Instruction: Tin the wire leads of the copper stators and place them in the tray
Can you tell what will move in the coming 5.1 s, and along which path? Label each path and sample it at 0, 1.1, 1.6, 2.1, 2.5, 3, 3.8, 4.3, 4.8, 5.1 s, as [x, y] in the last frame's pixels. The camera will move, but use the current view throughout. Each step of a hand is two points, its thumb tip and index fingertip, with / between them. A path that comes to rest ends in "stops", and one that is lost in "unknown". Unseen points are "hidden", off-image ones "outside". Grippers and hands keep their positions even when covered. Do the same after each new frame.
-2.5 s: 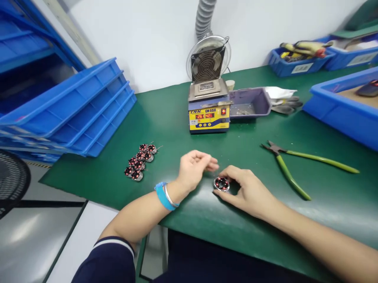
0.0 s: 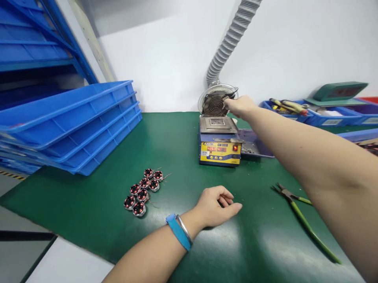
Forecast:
copper-wound stator: [229, 101] outside hidden hidden hidden hidden hidden hidden hidden hidden
copper-wound stator: [154, 185] [154, 185] [159, 180] [164, 176] [167, 185] [242, 216] [243, 226] [236, 232] stops
left hand: [242, 206]/[233, 201] [241, 206]/[234, 203] [196, 183]/[187, 172] [166, 188]/[165, 173] [169, 190]/[165, 176] [230, 227]/[233, 218] [252, 222]/[238, 223] [236, 210]/[225, 204] [242, 216]/[235, 215] [244, 216]/[236, 215]
right hand: [224, 100]/[227, 108] outside unknown

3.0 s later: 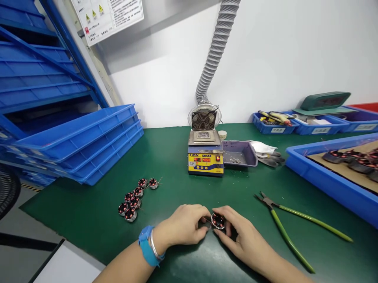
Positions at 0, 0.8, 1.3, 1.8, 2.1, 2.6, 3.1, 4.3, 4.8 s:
copper-wound stator: [218, 221] [218, 229] [210, 235] [212, 237] [212, 237] [212, 237] [213, 239] stops
left hand: [205, 230]/[210, 223] [220, 223]/[214, 226] [208, 213]/[202, 208] [215, 220]/[211, 219] [217, 219]/[211, 219] [217, 219]/[211, 218] [215, 222]/[212, 218] [225, 225]/[213, 219] [223, 224]/[213, 222]
right hand: [217, 224]/[210, 213] [213, 230]/[217, 226] [207, 233]/[215, 223] [212, 223]/[210, 208] [218, 221]/[211, 209] [218, 222]/[213, 209] [222, 222]/[218, 217] [220, 220]/[214, 219] [221, 215]/[215, 215]

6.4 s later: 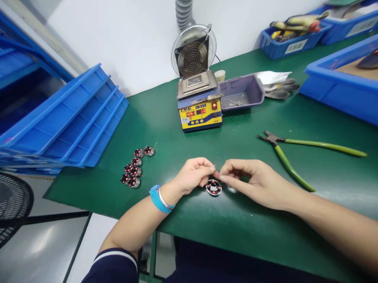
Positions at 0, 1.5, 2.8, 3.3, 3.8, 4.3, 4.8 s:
left hand: [219, 167]/[213, 169] [222, 170]/[215, 173] [222, 178]/[215, 179] [222, 179]/[215, 179] [220, 177]/[214, 178] [220, 178]/[213, 178] [220, 166]/[211, 170]
right hand: [220, 174]/[221, 181] [224, 172]/[216, 172] [217, 177]/[220, 178] [216, 172]/[221, 183] [220, 175]/[220, 182] [222, 178]/[221, 183] [212, 190]/[215, 178]

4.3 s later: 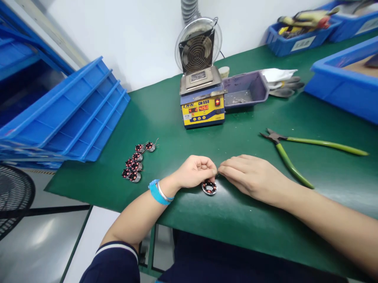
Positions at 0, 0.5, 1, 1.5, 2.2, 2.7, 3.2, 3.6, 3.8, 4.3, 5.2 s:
copper-wound stator: [209, 187] [214, 180] [216, 179] [225, 79] [199, 42] [199, 49] [199, 42] [210, 42] [218, 41] [217, 50] hidden
copper-wound stator: [150, 146] [150, 146] [150, 146] [150, 146] [150, 146] [150, 146] [150, 146] [150, 146] [150, 146] [156, 148] [168, 151]
left hand: [222, 173]/[215, 173] [222, 162]/[213, 166] [214, 166]/[207, 162] [217, 165]/[212, 153] [219, 172]/[215, 157] [219, 171]/[215, 155] [218, 171]/[214, 155] [213, 165]/[209, 152] [195, 150]/[190, 143] [167, 140]/[159, 136] [171, 148]/[168, 139]
right hand: [224, 174]/[222, 179] [213, 186]/[217, 173] [212, 183]/[212, 175] [215, 90]/[222, 87] [191, 49]/[200, 56] [190, 58]/[199, 58] [191, 42]/[198, 49] [198, 35]/[205, 45] [202, 49]/[205, 50] [201, 58]/[206, 57] unknown

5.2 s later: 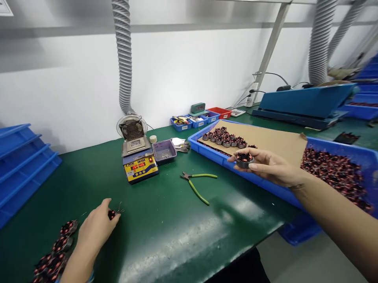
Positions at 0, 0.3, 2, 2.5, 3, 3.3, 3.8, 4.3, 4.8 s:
copper-wound stator: [244, 160] [235, 174] [164, 229] stops
copper-wound stator: [112, 214] [130, 215] [125, 219] stops
green-handled cutting pliers: [187, 184] [187, 184] [187, 184] [197, 189] [207, 193] [178, 195] [182, 201] [186, 200] [185, 190]
left hand: [115, 209]/[111, 200] [136, 214]/[131, 210] [159, 210]/[157, 211] stops
right hand: [248, 163]/[235, 155] [233, 181]/[226, 170] [197, 202]/[196, 180] unknown

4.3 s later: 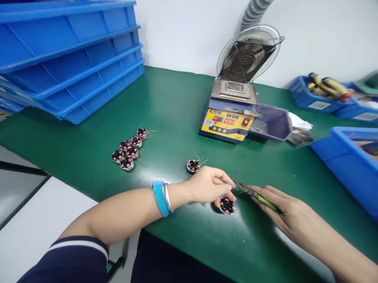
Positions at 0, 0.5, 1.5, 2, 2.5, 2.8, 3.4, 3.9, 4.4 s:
copper-wound stator: [226, 206] [226, 205] [292, 194] [301, 196] outside outside outside stops
copper-wound stator: [193, 166] [193, 166] [193, 166] [213, 181] [219, 184] [224, 193] [230, 198] [236, 195] [233, 200]
green-handled cutting pliers: [260, 197] [273, 189] [282, 195] stops
left hand: [231, 188]/[231, 187] [228, 186]/[228, 183] [208, 165]/[192, 145] [220, 190]/[204, 175] [226, 188]/[213, 180] [231, 193]/[223, 182] [240, 185]/[225, 179] [246, 186]/[227, 180] [245, 189]/[226, 181]
right hand: [255, 198]/[242, 186] [240, 209]/[244, 185] [312, 193]/[284, 182] [324, 194]/[293, 182] outside outside [224, 184]/[224, 165] [233, 180]/[232, 164] [234, 180]/[232, 168]

